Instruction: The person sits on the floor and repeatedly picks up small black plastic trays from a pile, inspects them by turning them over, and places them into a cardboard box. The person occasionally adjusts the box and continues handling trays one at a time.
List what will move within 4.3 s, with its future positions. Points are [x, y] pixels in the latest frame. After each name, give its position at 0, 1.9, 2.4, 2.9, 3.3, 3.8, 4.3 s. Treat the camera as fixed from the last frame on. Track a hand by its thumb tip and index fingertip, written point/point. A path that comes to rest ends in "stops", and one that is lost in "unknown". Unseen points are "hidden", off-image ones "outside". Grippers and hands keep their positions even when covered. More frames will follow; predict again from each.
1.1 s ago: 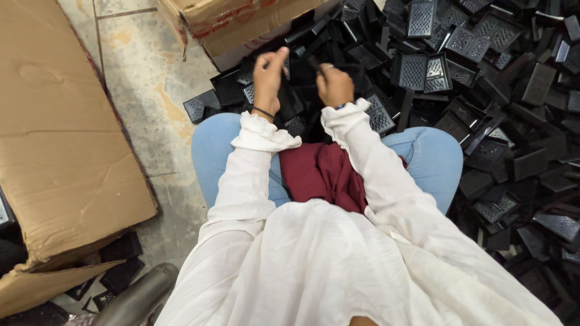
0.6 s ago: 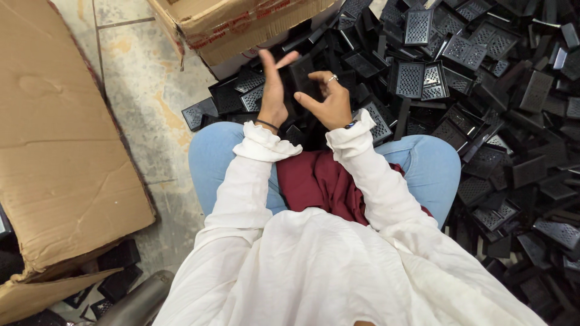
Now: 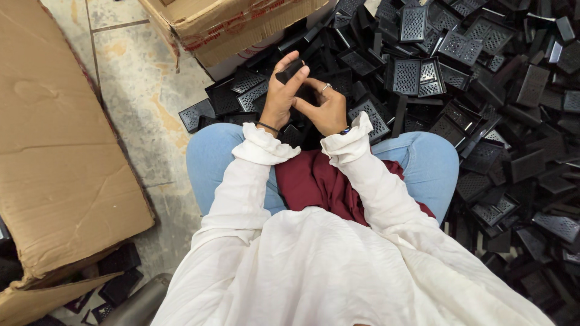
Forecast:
black plastic tray: hidden hidden [293, 97] [217, 83] [247, 81] [269, 94] [321, 92]
left hand: [303, 70]/[297, 55] [212, 63]/[221, 60] [294, 68]/[287, 62] [204, 64]/[194, 61] [232, 62]/[220, 45] [269, 62]/[272, 65] [322, 93]/[325, 93]

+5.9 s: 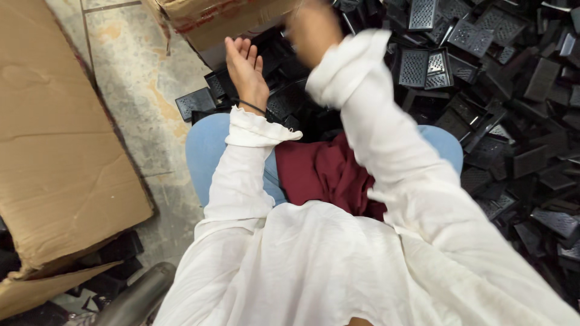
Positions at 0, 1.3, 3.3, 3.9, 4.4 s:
black perforated plastic tray: hidden hidden hidden [323, 80] [327, 68]
left hand: [225, 37]/[241, 31] [302, 49]/[311, 67] [234, 34]/[252, 29] [324, 71]/[315, 64] [300, 56]/[334, 71]
right hand: [291, 53]/[284, 43] [334, 87]/[336, 79] [308, 15]/outside [332, 78]/[336, 69] [318, 84]/[334, 53]

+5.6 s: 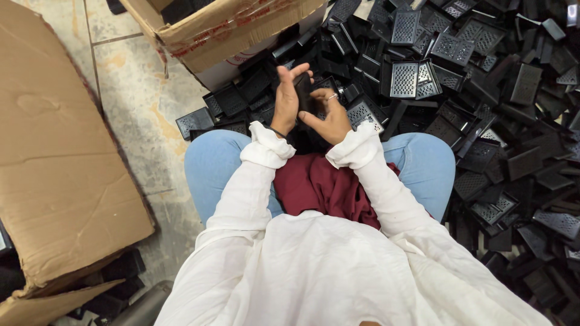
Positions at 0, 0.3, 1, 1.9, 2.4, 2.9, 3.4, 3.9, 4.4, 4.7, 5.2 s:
black perforated plastic tray: hidden hidden hidden hidden hidden [302, 85] [280, 99] [296, 104] [287, 101] [269, 41] hidden
black perforated plastic tray: hidden hidden hidden [325, 102] [330, 97] [345, 89] [298, 99] hidden hidden hidden hidden
left hand: [276, 69]/[305, 65] [260, 65]/[298, 61] [292, 69]/[298, 58] [237, 54]/[249, 54] [322, 88]/[318, 68] [307, 90]/[298, 73] [250, 79]/[276, 70] [276, 87]/[290, 78] [273, 81]/[283, 66] [215, 58]/[230, 51] [247, 66]/[254, 66]
right hand: [304, 113]/[314, 92] [306, 114]/[318, 90] [311, 105]/[311, 89] [310, 42]/[328, 6] [325, 125]/[331, 103] [337, 103]/[351, 88] [296, 115]/[303, 95] [293, 122]/[301, 99] [310, 108]/[303, 99] [295, 38]/[293, 23] [290, 85]/[283, 69]

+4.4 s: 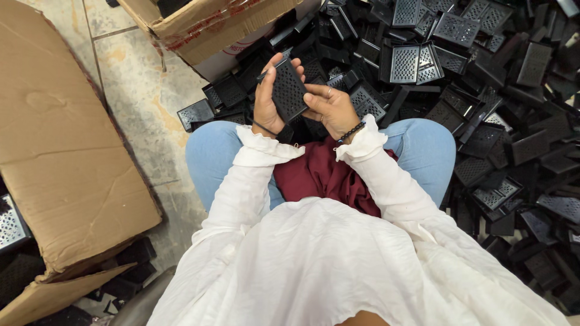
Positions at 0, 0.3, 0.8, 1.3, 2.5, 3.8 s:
black perforated plastic tray: [287, 90] [266, 29] hidden hidden hidden hidden
left hand: [272, 70]/[282, 54] [213, 49]/[228, 40] [246, 54]/[254, 55] [278, 59]/[283, 57] [245, 62]/[277, 51] [272, 62]/[275, 44]
right hand: [310, 97]/[303, 87] [293, 25]/[290, 9] [291, 73]/[283, 57] [334, 62]/[333, 53] [294, 96]/[302, 75] [307, 90]/[299, 84]

